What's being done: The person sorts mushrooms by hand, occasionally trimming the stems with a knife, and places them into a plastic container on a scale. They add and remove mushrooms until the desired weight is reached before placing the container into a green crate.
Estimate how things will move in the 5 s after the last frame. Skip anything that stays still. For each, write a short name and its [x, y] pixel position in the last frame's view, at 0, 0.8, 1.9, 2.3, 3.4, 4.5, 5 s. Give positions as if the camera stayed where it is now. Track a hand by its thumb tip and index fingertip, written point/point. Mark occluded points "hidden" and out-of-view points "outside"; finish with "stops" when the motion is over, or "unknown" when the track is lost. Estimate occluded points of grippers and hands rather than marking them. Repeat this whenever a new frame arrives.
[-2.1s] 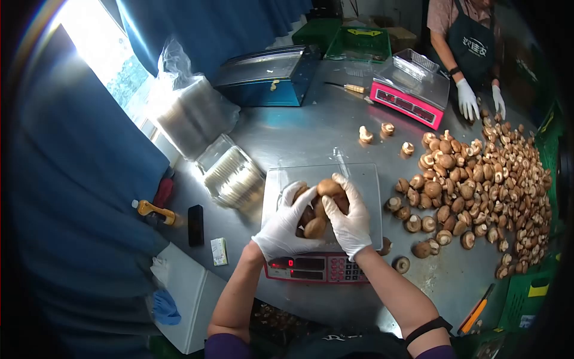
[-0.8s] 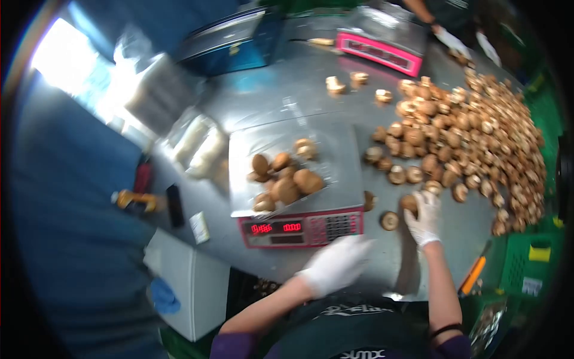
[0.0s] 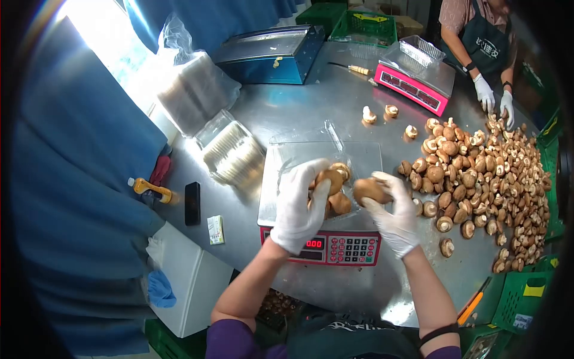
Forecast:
brown mushroom: [370, 191] [348, 200] [345, 206] stops
brown mushroom: [339, 172] hidden [242, 253] [297, 284] [340, 294] hidden hidden
brown mushroom: hidden hidden hidden [404, 207] [419, 210] [412, 200] [390, 199]
left hand: [328, 187]/[331, 167] [337, 180]/[340, 169] [247, 255]/[251, 246] [299, 291]/[307, 272] [342, 306]/[351, 281] [327, 214]/[321, 176] unknown
right hand: [364, 202]/[375, 177] [339, 203]/[352, 184] [403, 195]/[406, 182] [408, 203]/[410, 200] [365, 274]/[367, 270] [407, 208]/[415, 190] unknown

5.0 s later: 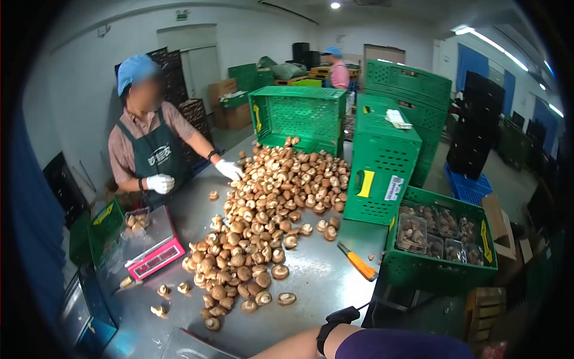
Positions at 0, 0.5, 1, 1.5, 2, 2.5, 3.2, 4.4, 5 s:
brown mushroom: [212, 348] outside outside outside outside outside hidden outside outside

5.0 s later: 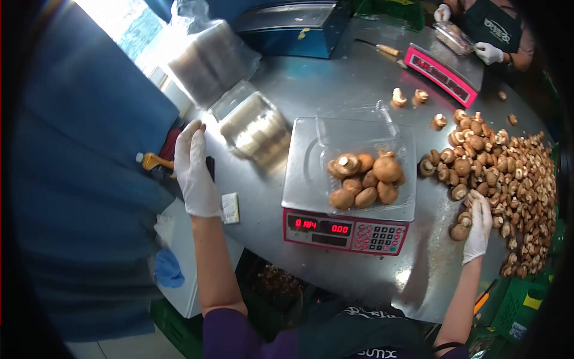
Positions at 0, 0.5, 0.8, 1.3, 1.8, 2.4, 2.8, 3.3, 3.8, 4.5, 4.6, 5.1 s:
clear plastic clamshell container: [363, 180] [363, 180] [363, 180] [365, 177] [456, 175] outside outside outside hidden hidden hidden hidden
left hand: [194, 132]/[200, 120] [299, 128]/[288, 117] [301, 112]/[316, 103] [330, 203]/[326, 194] [351, 187]/[353, 171] [410, 169]/[419, 148] [472, 243]/[484, 231] [386, 195]/[399, 173] [476, 225]/[492, 196] [484, 226]/[497, 202] [481, 237]/[496, 213] [465, 242]/[474, 218]
right hand: [476, 201]/[472, 192] [466, 220]/[462, 215] [449, 208]/[444, 201] [406, 199]/[408, 189] [477, 201]/[464, 180] unknown

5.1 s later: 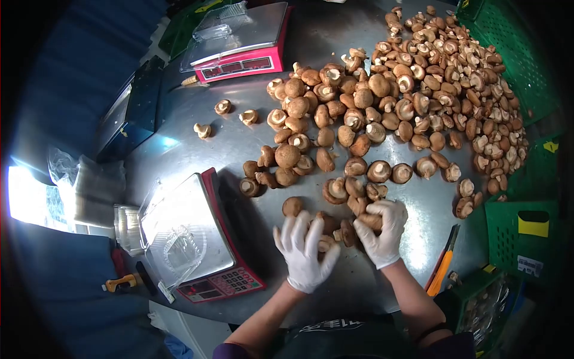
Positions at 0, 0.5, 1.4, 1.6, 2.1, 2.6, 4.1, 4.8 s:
speckled brown mushroom: hidden hidden [341, 271] [338, 275] [335, 285] [328, 284] [340, 272] [340, 272]
left hand: [333, 245]/[319, 219] [309, 193]/[309, 168] [340, 292]/[329, 258] [336, 302]/[325, 263] [320, 300]/[331, 275] [317, 304]/[317, 276] [297, 327]/[299, 307] [334, 253]/[337, 240]
right hand: [353, 222]/[372, 210] [357, 196]/[372, 190] [339, 284]/[343, 266] [332, 297]/[340, 276] [324, 307]/[331, 290] [327, 307]/[330, 289] [339, 297]/[335, 291] [372, 202]/[375, 183]

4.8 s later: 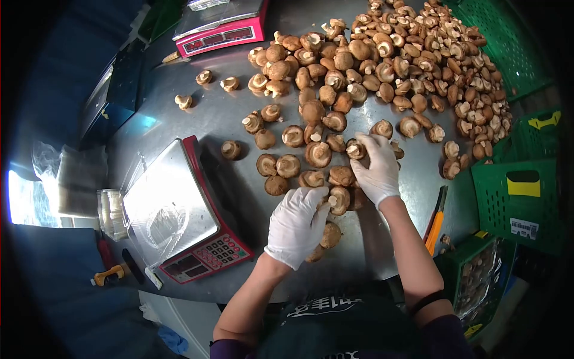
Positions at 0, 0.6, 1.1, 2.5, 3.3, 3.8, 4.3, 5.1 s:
orange utility knife: [435, 226] [435, 226] [441, 218] [402, 258] [449, 228] [449, 228] [446, 218] [387, 245]
brown mushroom: [356, 149] [341, 197] [365, 225] [378, 228] [278, 255] hidden hidden hidden
brown mushroom: hidden hidden hidden hidden [357, 200] [358, 205] [386, 228] [383, 225]
left hand: [322, 206]/[325, 192] [347, 215]/[334, 177] [369, 238]/[363, 204] [385, 244]/[386, 223] [293, 259]/[287, 241] [339, 246]/[340, 222] [382, 238]/[391, 214] [381, 235]/[387, 213]
right hand: [358, 157]/[359, 137] [355, 203]/[350, 180] [434, 229]/[450, 212] [397, 269]/[401, 261] [429, 222]/[441, 206] [363, 214]/[367, 203] [439, 231]/[452, 220] [381, 261]/[392, 242]

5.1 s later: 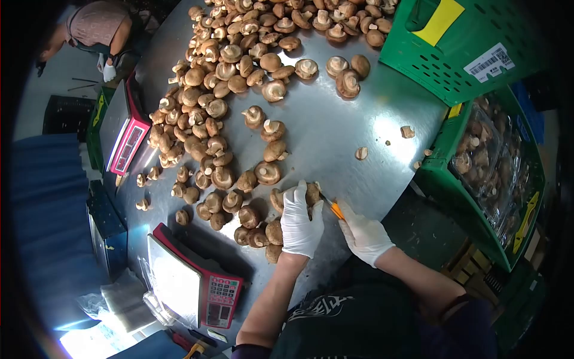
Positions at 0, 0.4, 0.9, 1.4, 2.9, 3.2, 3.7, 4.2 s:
orange utility knife: [334, 207] [359, 200] [365, 157] stops
brown mushroom: [311, 194] [304, 203] [227, 247] hidden [158, 302] [163, 289] stops
left hand: [318, 203]/[303, 182] [306, 217]/[296, 191] [220, 235]/[223, 226] [265, 203]/[238, 173] [168, 303]/[148, 300] [170, 304]/[146, 297] [254, 249]/[250, 233] [258, 252]/[244, 235]
right hand: [341, 225]/[341, 201] [365, 219]/[367, 196] [334, 171]/[319, 148] [275, 165]/[270, 167] [324, 185]/[320, 183] [296, 223]/[287, 213] [267, 245]/[264, 242] [407, 246]/[414, 239]

